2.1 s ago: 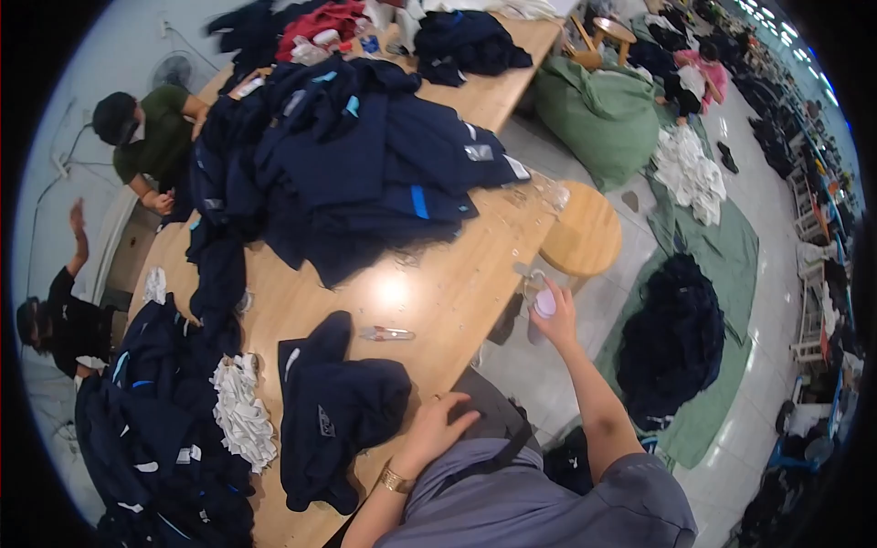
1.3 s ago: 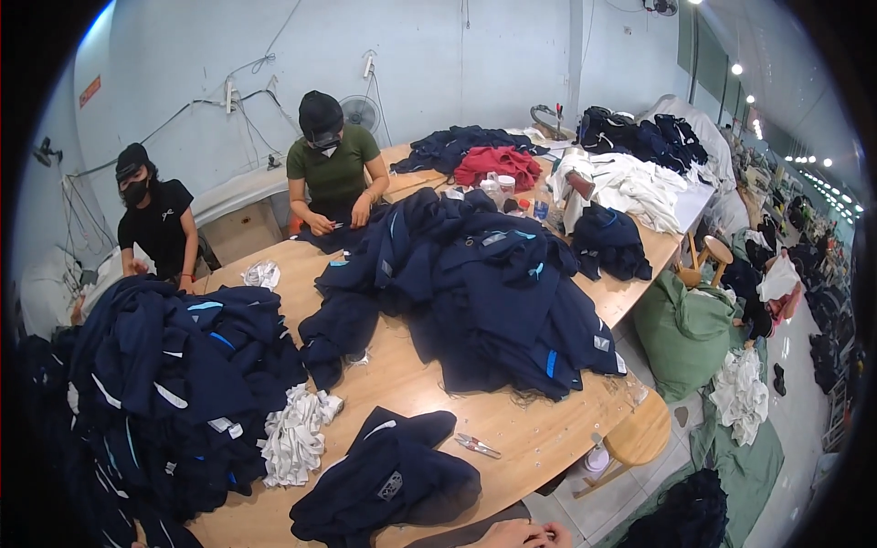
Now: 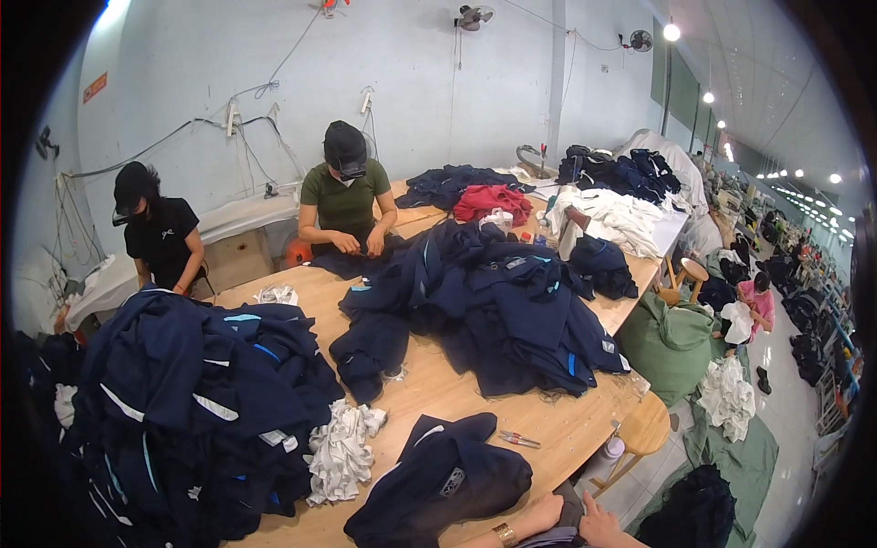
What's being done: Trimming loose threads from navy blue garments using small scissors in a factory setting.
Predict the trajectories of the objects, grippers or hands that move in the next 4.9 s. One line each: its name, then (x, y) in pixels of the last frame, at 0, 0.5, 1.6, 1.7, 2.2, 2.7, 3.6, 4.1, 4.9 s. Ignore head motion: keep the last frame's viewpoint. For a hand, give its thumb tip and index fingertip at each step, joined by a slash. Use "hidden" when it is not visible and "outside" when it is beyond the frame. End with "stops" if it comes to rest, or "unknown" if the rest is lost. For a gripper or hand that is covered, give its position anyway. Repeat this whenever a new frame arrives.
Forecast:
small turquoise and white tube: hidden hidden hidden hidden (578, 513) (520, 454) (472, 453) (483, 460) hidden
left hand: (559, 505)/(553, 507) (543, 508)/(540, 514) (558, 517)/(545, 520) (558, 518)/(552, 517) (555, 528)/(549, 523) (514, 469)/(510, 472) (473, 468)/(460, 449) (487, 485)/(474, 460) (474, 512)/(453, 489)
right hand: (579, 525)/(581, 528) (561, 521)/(564, 516) (571, 528)/(574, 527) (565, 530)/(564, 530) (578, 509)/(579, 505) (523, 450)/(522, 452) (483, 467)/(473, 460) (489, 458)/(471, 458) (638, 473)/(589, 478)

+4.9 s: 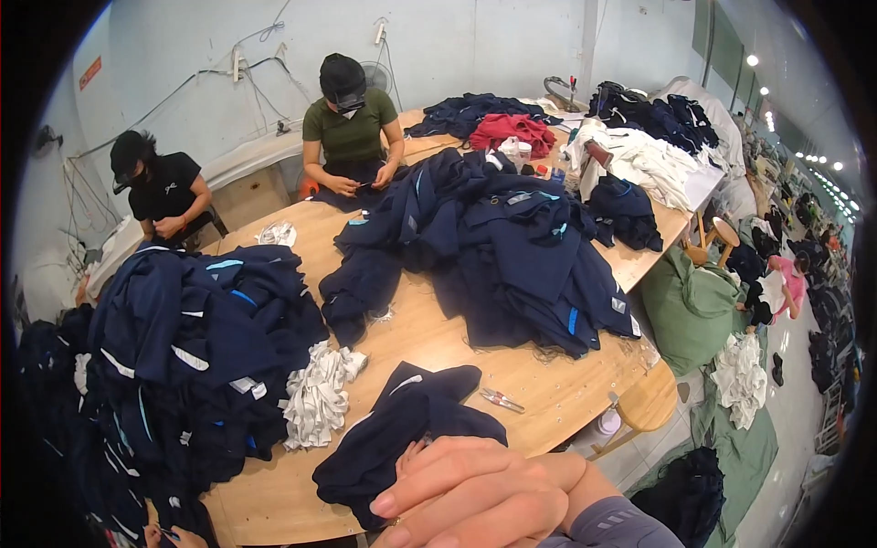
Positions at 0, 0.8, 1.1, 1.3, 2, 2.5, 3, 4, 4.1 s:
navy blue garment: (400, 427) (400, 427) (423, 418) (429, 427) (425, 428) (422, 427) (419, 427) (411, 425) (411, 425)
small turquoise and white tube: hidden (726, 438) (755, 424) (691, 486) (663, 538) outside outside (640, 540) (644, 536)
right hand: outside outside/(577, 543) (577, 501)/(574, 500) outside outside outside outside outside outside

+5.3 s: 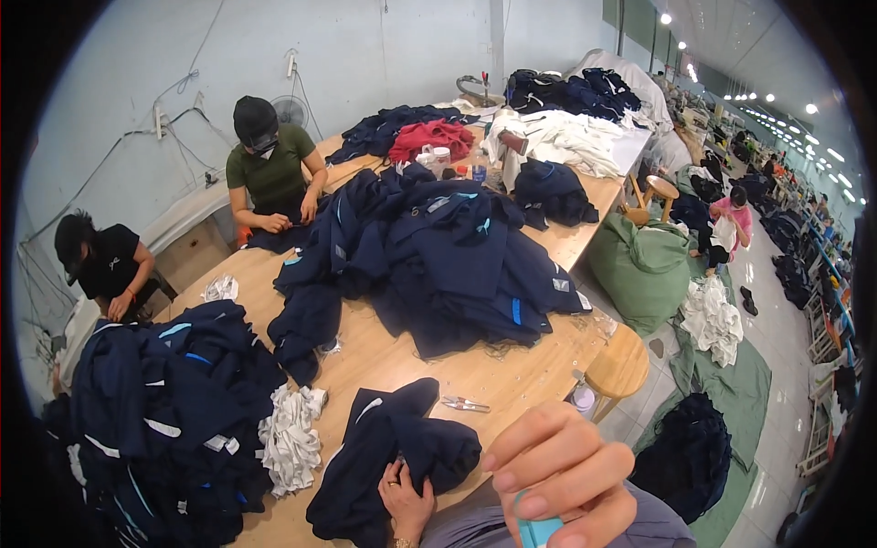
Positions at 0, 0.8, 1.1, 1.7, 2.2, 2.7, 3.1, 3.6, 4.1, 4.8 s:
navy blue garment: (388, 449) (369, 470) (371, 472) (381, 468) (381, 468) (381, 468) (381, 468) (381, 468) (373, 477) (389, 447)
small red-handled thread snips: (465, 404) (465, 404) (465, 404) (465, 404) (465, 404) (465, 404) (462, 400) (475, 384) (351, 484) (416, 439)
small turquoise and white tube: (537, 529) (426, 463) (451, 473) (495, 406) (506, 358) (514, 357) stops
left hand: (426, 481)/(405, 467) (435, 480)/(414, 461) (435, 479)/(413, 458) outside outside outside outside outside (333, 531)/(315, 530) (388, 486)/(372, 470)
right hand: outside (438, 449)/(421, 439) (448, 460)/(437, 452) (490, 381)/(488, 392) (496, 381)/(494, 358) (447, 420)/(439, 402) (465, 405)/(462, 391) (460, 384)/(464, 376) (356, 491)/(349, 480) (408, 442)/(414, 446)

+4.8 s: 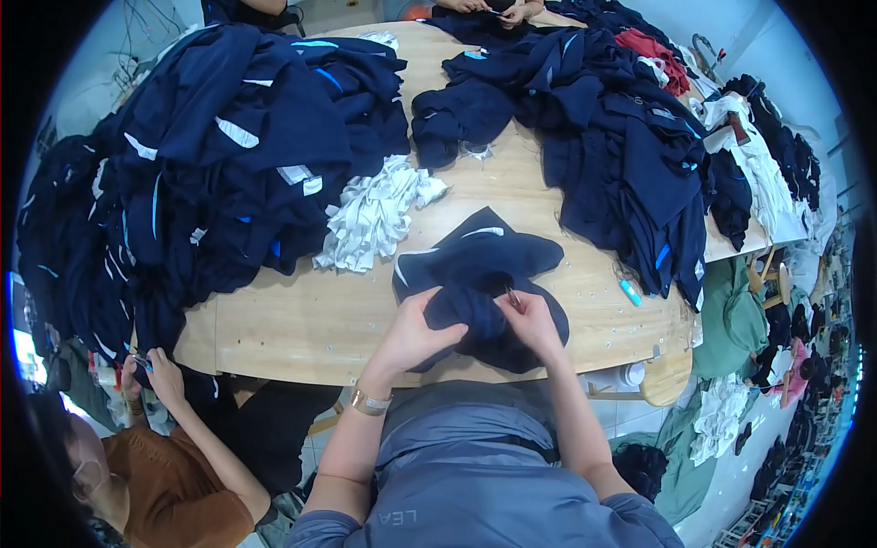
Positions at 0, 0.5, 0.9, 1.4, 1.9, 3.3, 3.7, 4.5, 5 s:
navy blue garment: (476, 285) (482, 282) (479, 290) (477, 281) (481, 286) (472, 278) (475, 271) (485, 266) (483, 267)
small red-handled thread snips: (514, 297) (495, 323) (566, 269) (505, 287) (530, 285) (504, 302) (540, 303) (568, 305) (523, 327)
left hand: (461, 328)/(453, 299) (478, 343)/(453, 299) (462, 314)/(440, 287) (464, 319)/(446, 276) (466, 309)/(462, 286) (410, 286)/(422, 301) (468, 306)/(474, 319) (446, 281)/(476, 269) (467, 306)/(472, 301)
right hand: (501, 294)/(501, 301) (470, 312)/(474, 303) (545, 269)/(538, 280) (475, 297)/(478, 285) (507, 281)/(511, 272) (485, 306)/(515, 311) (518, 316)/(530, 311) (554, 294)/(546, 298) (500, 319)/(512, 313)

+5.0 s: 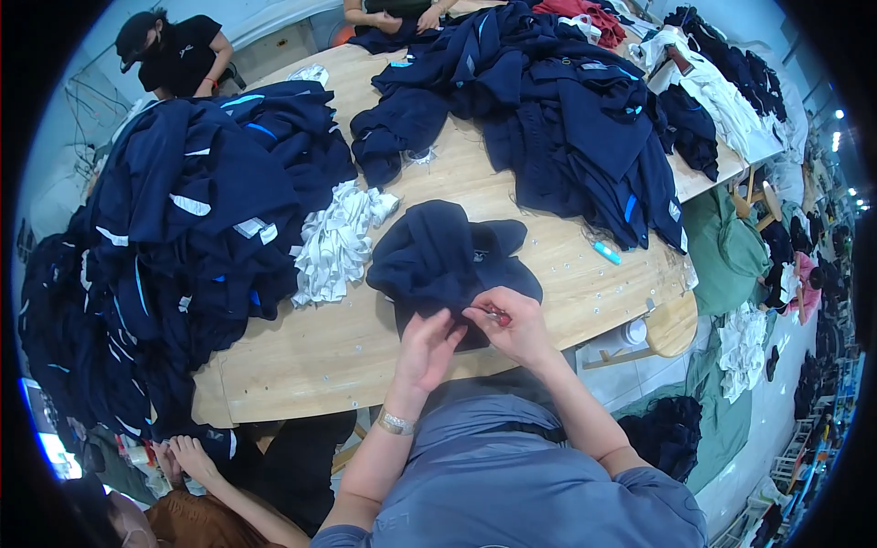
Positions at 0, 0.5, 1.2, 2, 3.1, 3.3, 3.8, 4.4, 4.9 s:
small red-handled thread snips: (496, 315) (493, 334) (496, 316) (494, 342) (502, 333) (484, 340) (509, 320) (494, 333) (490, 334)
left hand: (437, 309)/(441, 302) (440, 310)/(438, 300) (437, 312)/(441, 299) (454, 318)/(444, 298) (435, 316)/(465, 304) (438, 327)/(460, 315) (448, 318)/(458, 297) (451, 315)/(461, 303) (456, 316)/(467, 315)
right hand: (470, 313)/(480, 305) (469, 338)/(472, 332) (485, 334)/(506, 322) (489, 357)/(514, 345) (491, 342)/(498, 311) (482, 341)/(479, 315) (494, 327)/(502, 309) (492, 345)/(512, 329) (489, 347)/(507, 329)

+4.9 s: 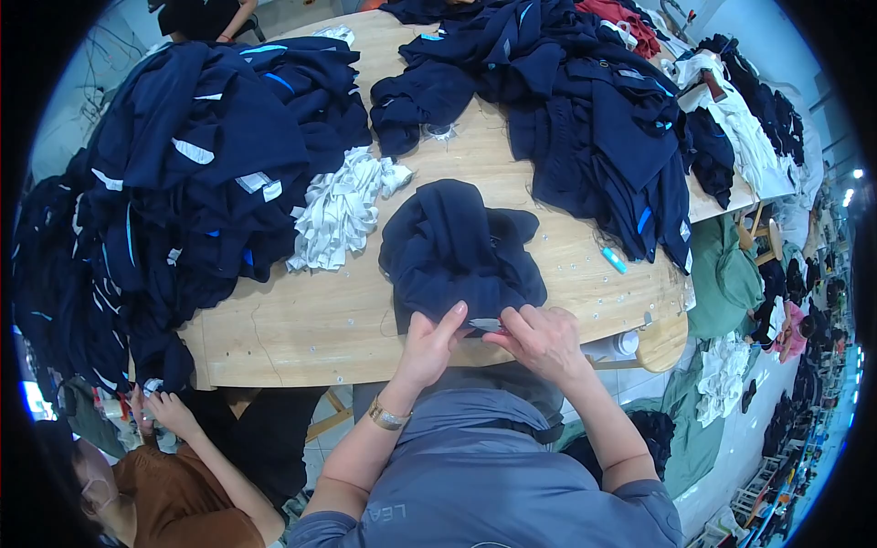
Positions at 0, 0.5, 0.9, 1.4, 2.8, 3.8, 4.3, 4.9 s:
navy blue garment: (459, 256) (459, 260) (457, 259) (460, 259) (449, 255) (446, 247) (490, 286) (492, 281)
small red-handled thread snips: (492, 326) (562, 257) (557, 268) (545, 296) (490, 314) (519, 261) (602, 244) (586, 247)
left hand: (460, 303)/(472, 304) (440, 304)/(451, 287) (417, 305)/(435, 297) (460, 284)/(470, 285) (458, 287)/(467, 288) (497, 295)/(501, 303) (501, 221)/(515, 225) (478, 213)/(493, 196)
right hand: (489, 339)/(510, 323) (531, 262)/(543, 278) (520, 270)/(540, 284) (506, 298)/(521, 305) (488, 326)/(510, 318) (492, 280)/(512, 270) (582, 285)/(589, 262) (579, 254)/(575, 269)

